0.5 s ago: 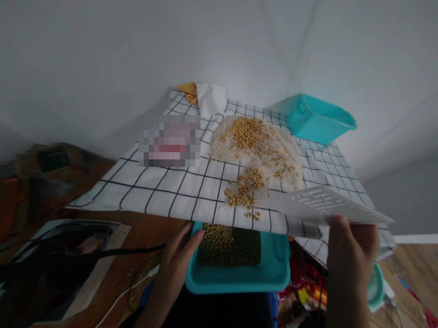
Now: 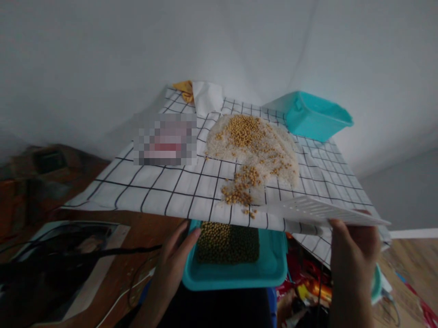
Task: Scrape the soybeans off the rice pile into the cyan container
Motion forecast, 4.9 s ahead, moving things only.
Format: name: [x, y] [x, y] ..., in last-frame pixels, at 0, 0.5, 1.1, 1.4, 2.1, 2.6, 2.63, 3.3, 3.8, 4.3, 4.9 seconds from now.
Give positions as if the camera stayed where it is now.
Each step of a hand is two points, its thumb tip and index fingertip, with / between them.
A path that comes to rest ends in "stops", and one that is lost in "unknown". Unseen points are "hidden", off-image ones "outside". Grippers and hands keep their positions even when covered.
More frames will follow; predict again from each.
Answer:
white slotted plastic scraper: [323, 211] [325, 216] [332, 221] [327, 220] [325, 216] [325, 213] [325, 214] [325, 216] [315, 222] [317, 226] [321, 231]
right hand: [329, 217]/[340, 219] [331, 220]/[341, 222] [333, 224]/[344, 226] [329, 224]/[341, 226] [327, 221]/[339, 225] [327, 219]/[339, 222] [328, 220]/[339, 223] [325, 220]/[336, 223] [320, 223]/[334, 228] unknown

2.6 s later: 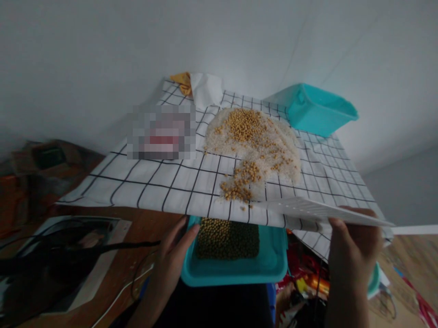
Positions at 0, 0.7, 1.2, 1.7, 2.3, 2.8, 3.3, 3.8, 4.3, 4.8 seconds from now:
white slotted plastic scraper: [326, 210] [326, 212] [316, 219] [318, 223] [322, 228] [320, 196] [322, 190] [323, 203] [322, 216] [317, 216]

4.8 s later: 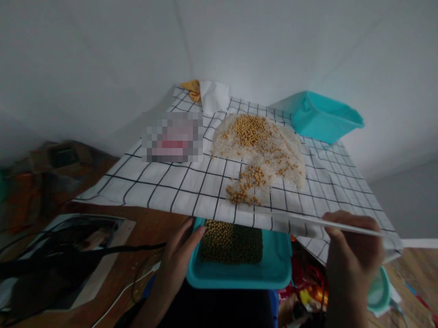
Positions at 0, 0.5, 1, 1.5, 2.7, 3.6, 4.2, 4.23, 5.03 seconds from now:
white slotted plastic scraper: [323, 222] [313, 195] [323, 215] [331, 217] [313, 202] [310, 210] [312, 215] [313, 215] [319, 203]
right hand: [325, 223]/[340, 230] [318, 202]/[335, 207] [326, 220]/[343, 228] [334, 224]/[350, 230] [320, 209]/[333, 214] [315, 215]/[332, 224] [312, 215]/[328, 227] [312, 215]/[328, 227] [325, 212]/[339, 218]

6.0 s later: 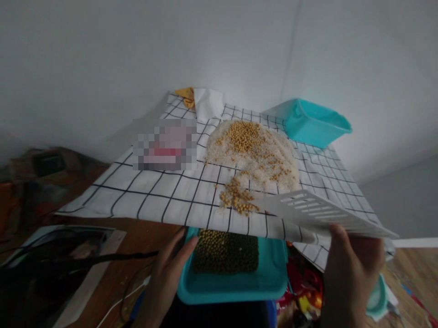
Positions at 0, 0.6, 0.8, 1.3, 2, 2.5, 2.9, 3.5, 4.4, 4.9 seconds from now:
white slotted plastic scraper: [323, 213] [341, 227] [343, 242] [338, 223] [336, 230] [336, 232] [338, 236] [340, 237] [326, 226] [334, 232]
right hand: [330, 223]/[339, 226] [349, 236]/[364, 240] [349, 247]/[363, 251] [345, 233]/[358, 238] [344, 238]/[358, 244] [341, 237]/[356, 243] [340, 243]/[356, 248] [340, 244]/[358, 250] [334, 234]/[349, 239] [333, 235]/[350, 242]

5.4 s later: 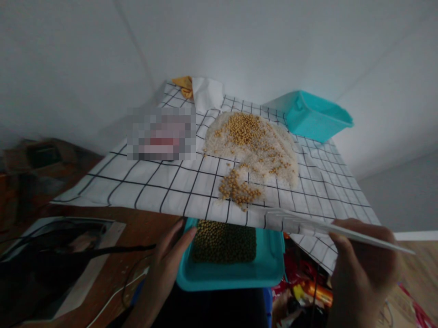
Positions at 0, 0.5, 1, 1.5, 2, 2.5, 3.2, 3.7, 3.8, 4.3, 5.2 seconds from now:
white slotted plastic scraper: [331, 229] [332, 225] [325, 206] [339, 229] [337, 214] [335, 217] [335, 213] [335, 222] [335, 222] [339, 226] [334, 216]
right hand: [330, 232]/[347, 238] [332, 227]/[348, 234] [332, 217]/[345, 222] [344, 237]/[358, 241] [342, 226]/[359, 230] [338, 224]/[354, 232] [341, 223]/[358, 229] [340, 228]/[355, 233] [339, 230]/[355, 233] [342, 232]/[358, 237] [338, 225]/[356, 231]

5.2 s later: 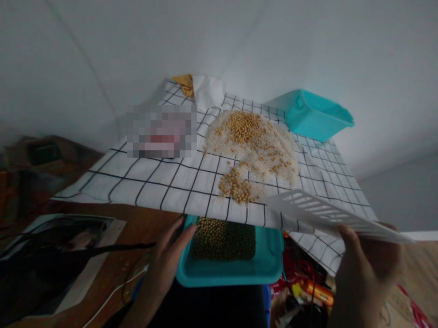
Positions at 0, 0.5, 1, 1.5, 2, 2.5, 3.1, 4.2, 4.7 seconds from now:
white slotted plastic scraper: [333, 215] [336, 213] [335, 212] [337, 220] [334, 218] [330, 221] [323, 220] [326, 217] [328, 225]
right hand: [336, 224]/[354, 230] [340, 221]/[357, 229] [338, 222]/[357, 227] [339, 229]/[358, 235] [335, 226]/[353, 231] [332, 228]/[349, 233] [327, 225]/[342, 230] [330, 224]/[346, 228] [329, 228]/[346, 235]

